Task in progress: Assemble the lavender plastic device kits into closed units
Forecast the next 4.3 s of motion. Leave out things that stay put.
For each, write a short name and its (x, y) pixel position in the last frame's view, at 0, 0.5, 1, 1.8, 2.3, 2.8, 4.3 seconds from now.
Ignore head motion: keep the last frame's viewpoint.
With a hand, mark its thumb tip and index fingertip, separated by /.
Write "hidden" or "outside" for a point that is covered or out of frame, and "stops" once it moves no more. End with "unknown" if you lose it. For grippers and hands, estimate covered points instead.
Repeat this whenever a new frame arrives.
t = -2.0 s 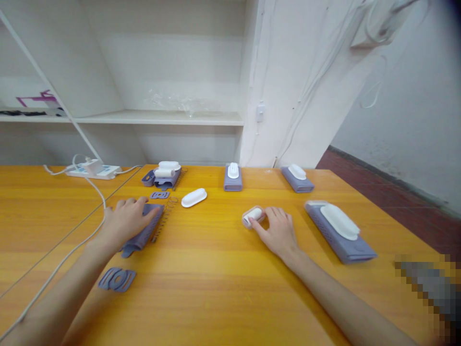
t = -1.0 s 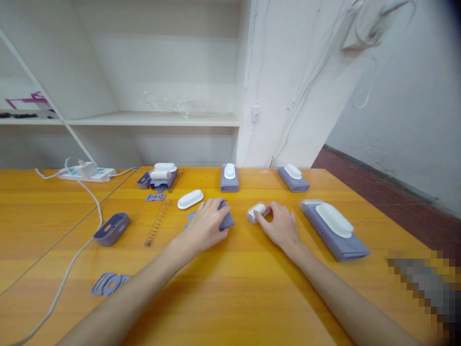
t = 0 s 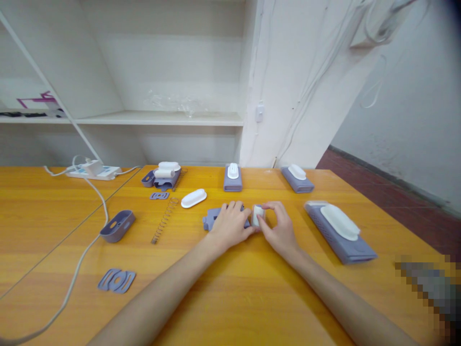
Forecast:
white roller head: (258, 216) (260, 215) (253, 224) (253, 216) (250, 216) (250, 216) (246, 215)
translucent plastic cap: (263, 215) (255, 210) (259, 202) stops
left hand: (258, 228)/(250, 214) (257, 225)/(253, 207) (244, 229)/(237, 204) (242, 228)/(241, 201) (243, 229)/(243, 202) (242, 228)/(244, 203) (241, 228)/(240, 200)
right hand: (260, 216)/(261, 209) (260, 223)/(259, 208) (254, 221)/(251, 208) (256, 213)/(257, 204) (251, 214)/(250, 201) (249, 216)/(249, 203) (244, 229)/(246, 201)

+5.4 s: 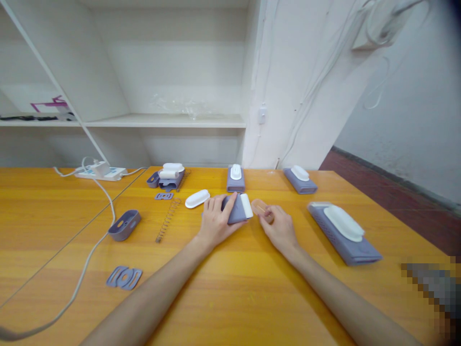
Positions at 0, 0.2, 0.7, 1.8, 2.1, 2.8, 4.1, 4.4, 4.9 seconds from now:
lavender plastic device body: (232, 210) (226, 203) (232, 213) (237, 221) (239, 224) (239, 221) (240, 214) stops
white roller head: (246, 206) (238, 198) (251, 213) (256, 223) (257, 228) (258, 221) hidden hidden hidden
translucent plastic cap: (260, 209) (251, 221) (260, 221) (262, 224) (261, 228) (261, 221) (259, 211) (263, 208) hidden
left hand: (243, 221)/(235, 194) (239, 213)/(226, 188) (246, 227)/(244, 199) (249, 238)/(250, 209) (250, 241)/(251, 211) (251, 240)/(251, 210) (243, 219)/(240, 208) (232, 208)/(231, 210) (242, 219)/(238, 204)
right hand: (262, 215)/(264, 215) (253, 228)/(253, 211) (259, 218)/(263, 201) (261, 216)/(258, 205) (257, 219)/(256, 206) (247, 224)/(253, 206) (257, 213)/(255, 201) (257, 215)/(257, 201) (250, 225)/(249, 207)

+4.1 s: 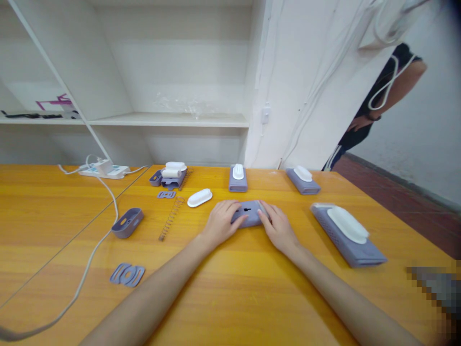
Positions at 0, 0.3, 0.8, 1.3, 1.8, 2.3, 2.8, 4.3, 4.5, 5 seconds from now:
white oval plastic cover: (200, 198) (200, 198) (200, 198) (200, 198) (200, 198) (200, 198) (202, 196) (245, 200) stops
left hand: (246, 219)/(243, 208) (236, 207)/(234, 210) (246, 219)/(241, 204) (240, 214)/(238, 204) (239, 215)/(239, 206) (238, 216)/(236, 204) (208, 199)/(205, 192) (245, 205)/(249, 194) stops
right hand: (260, 213)/(258, 201) (260, 215)/(260, 201) (253, 225)/(252, 207) (255, 224)/(252, 206) (257, 223)/(253, 207) stops

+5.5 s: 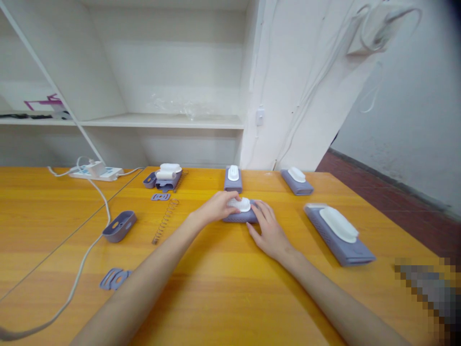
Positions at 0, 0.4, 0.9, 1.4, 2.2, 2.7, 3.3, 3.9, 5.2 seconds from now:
lavender slotted oval plate: (118, 280) (118, 280) (118, 280) (118, 280) (118, 280) (113, 291) (172, 271) (225, 252) (230, 226)
long metal coil spring: (166, 221) (166, 221) (166, 221) (166, 221) (166, 221) (166, 221) (171, 216) (234, 250) (234, 256)
left hand: (239, 212)/(240, 202) (236, 214)/(234, 190) (229, 220)/(222, 204) (232, 221)/(226, 203) (228, 224)/(224, 204) (139, 281)/(122, 286) (186, 223)/(173, 223) (237, 250)/(228, 251) (234, 219)/(228, 213)
right hand: (250, 223)/(250, 206) (250, 223)/(251, 203) (250, 223)/(254, 202) (250, 224)/(252, 203) (252, 220)/(257, 199) (252, 221)/(254, 201) (252, 224)/(253, 225) (247, 234)/(238, 224) (247, 235)/(237, 228)

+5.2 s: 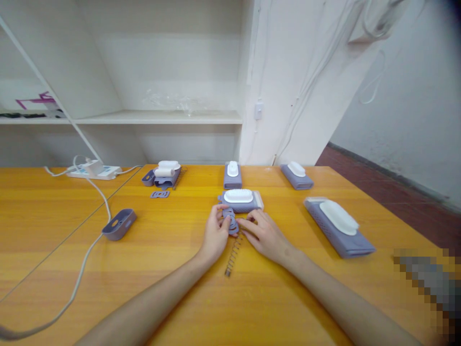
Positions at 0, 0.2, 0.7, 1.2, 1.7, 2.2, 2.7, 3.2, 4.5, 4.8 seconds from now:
lavender slotted oval plate: (230, 221) (228, 218) (227, 216) (235, 220) (235, 215) (236, 209) stops
long metal coil spring: (235, 251) (232, 245) (243, 208) (264, 207) (268, 213) (264, 212) (261, 208) (266, 216) (263, 216) (261, 217)
left hand: (234, 215)/(228, 208) (230, 210)/(223, 208) (229, 209)/(223, 205) (236, 215)/(230, 210) (242, 221)/(235, 208) (239, 216)/(239, 209) (239, 212)/(237, 205) stops
right hand: (248, 230)/(237, 224) (247, 229)/(242, 226) (249, 223)/(247, 212) (247, 219)/(251, 215) (247, 220)/(253, 216) (245, 217)/(251, 212) (243, 213)/(249, 211) (245, 208)/(251, 209) (241, 213)/(241, 205) (241, 213)/(240, 207)

